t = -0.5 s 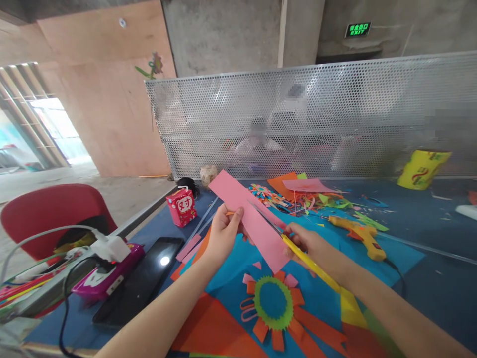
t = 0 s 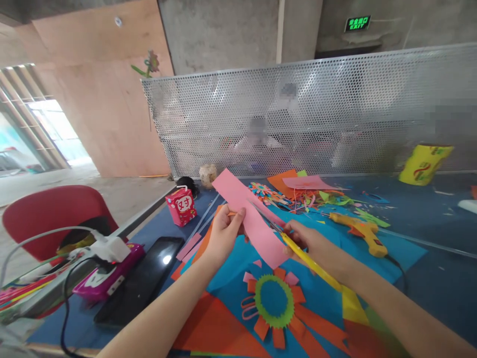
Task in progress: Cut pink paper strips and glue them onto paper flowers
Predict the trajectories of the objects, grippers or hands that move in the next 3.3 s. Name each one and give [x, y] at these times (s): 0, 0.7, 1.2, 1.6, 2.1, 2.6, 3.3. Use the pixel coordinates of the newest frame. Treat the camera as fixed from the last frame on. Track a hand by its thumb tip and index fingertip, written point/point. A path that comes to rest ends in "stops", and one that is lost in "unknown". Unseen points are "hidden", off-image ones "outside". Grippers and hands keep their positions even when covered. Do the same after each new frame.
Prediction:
wide pink paper piece: [250, 214] [252, 216] [253, 217] [253, 217] [255, 218] [259, 220] [263, 225]
left hand: [247, 209]/[242, 214] [250, 211]/[245, 215] [254, 213]/[250, 215] [254, 215]/[251, 218] [258, 218]/[250, 223] [263, 223]/[258, 225] [271, 233]/[271, 231]

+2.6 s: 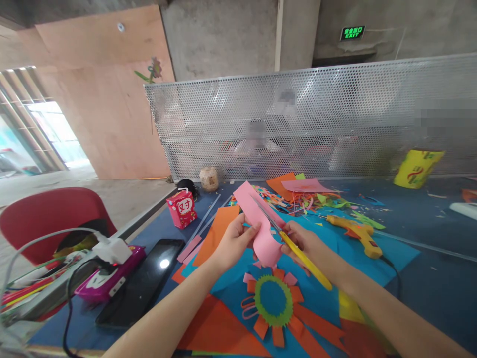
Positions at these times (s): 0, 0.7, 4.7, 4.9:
yellow-handled scissors: [289, 241] [290, 241] [293, 230] [297, 224]
wide pink paper piece: [259, 222] [264, 227] [252, 246] [252, 246]
left hand: [264, 224]/[259, 226] [271, 233]/[271, 232] unknown
right hand: [275, 245]/[282, 241] [276, 243]/[282, 239] [296, 233]/[300, 222] [299, 226]/[305, 216]

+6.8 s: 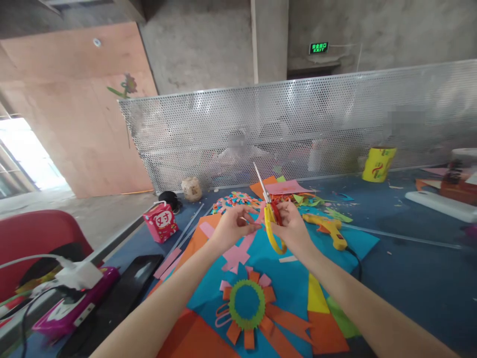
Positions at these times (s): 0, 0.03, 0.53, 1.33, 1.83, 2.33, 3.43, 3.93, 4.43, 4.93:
yellow-handled scissors: [270, 212] [271, 211] [287, 203] [267, 237] [261, 242] stops
narrow pink paper strip: [253, 231] [257, 230] [263, 228] [224, 210] [213, 205] stops
left hand: [263, 227]/[256, 215] [266, 229]/[258, 217] [266, 230]/[264, 236] [217, 208]/[218, 207] [217, 208]/[217, 206] [218, 208]/[219, 208] [218, 209]/[219, 208] [218, 208]/[219, 208] [218, 210]/[219, 210] [211, 206]/[211, 207]
right hand: [268, 221]/[278, 210] [268, 221]/[279, 210] [277, 208]/[292, 201] [257, 239]/[262, 235] [254, 245]/[259, 245] [254, 245]/[260, 246] stops

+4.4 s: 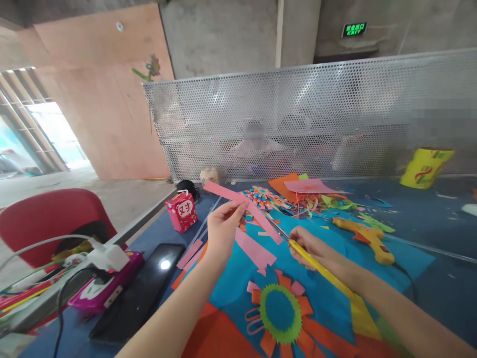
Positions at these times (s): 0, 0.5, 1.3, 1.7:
left hand: [248, 204]/[248, 205] [240, 200]/[239, 200] stops

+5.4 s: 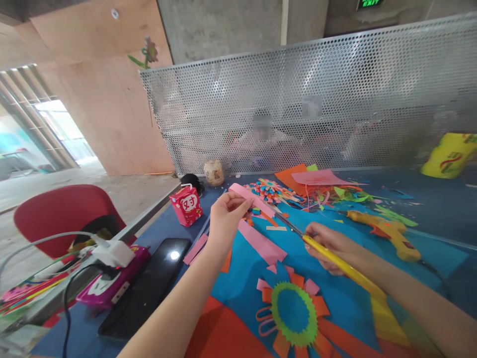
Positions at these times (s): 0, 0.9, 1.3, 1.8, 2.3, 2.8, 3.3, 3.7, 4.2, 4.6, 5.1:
narrow pink paper strip: [252, 198] [251, 198] [255, 201] [257, 201] [259, 202] [260, 203] [263, 206] [264, 206] [265, 207] stops
left hand: [254, 199]/[249, 199] [255, 199]/[249, 199] [259, 202]/[252, 202] [261, 203]/[254, 203] [263, 204]/[255, 203] [264, 204]/[256, 204] [266, 206]/[258, 207] [271, 207]/[259, 204] [271, 210]/[259, 204] stops

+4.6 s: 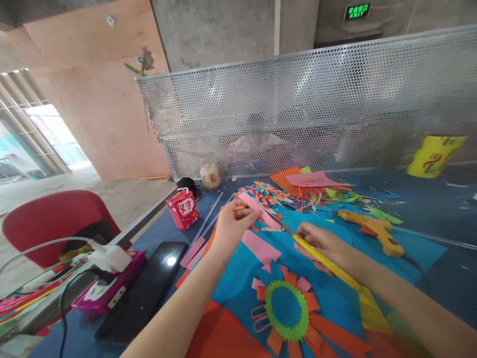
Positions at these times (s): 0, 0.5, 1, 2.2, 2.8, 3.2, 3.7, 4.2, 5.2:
narrow pink paper strip: [259, 210] [261, 211] [256, 209] [253, 203] [250, 200] [250, 199] [256, 205] [252, 201] [268, 215]
left hand: [266, 211]/[252, 207] [267, 213]/[255, 207] [256, 203]/[251, 210] [253, 203]/[251, 207] [255, 204]/[253, 207] [254, 203]/[252, 207] [257, 204]/[254, 209] [260, 205]/[257, 211] [265, 211]/[260, 216]

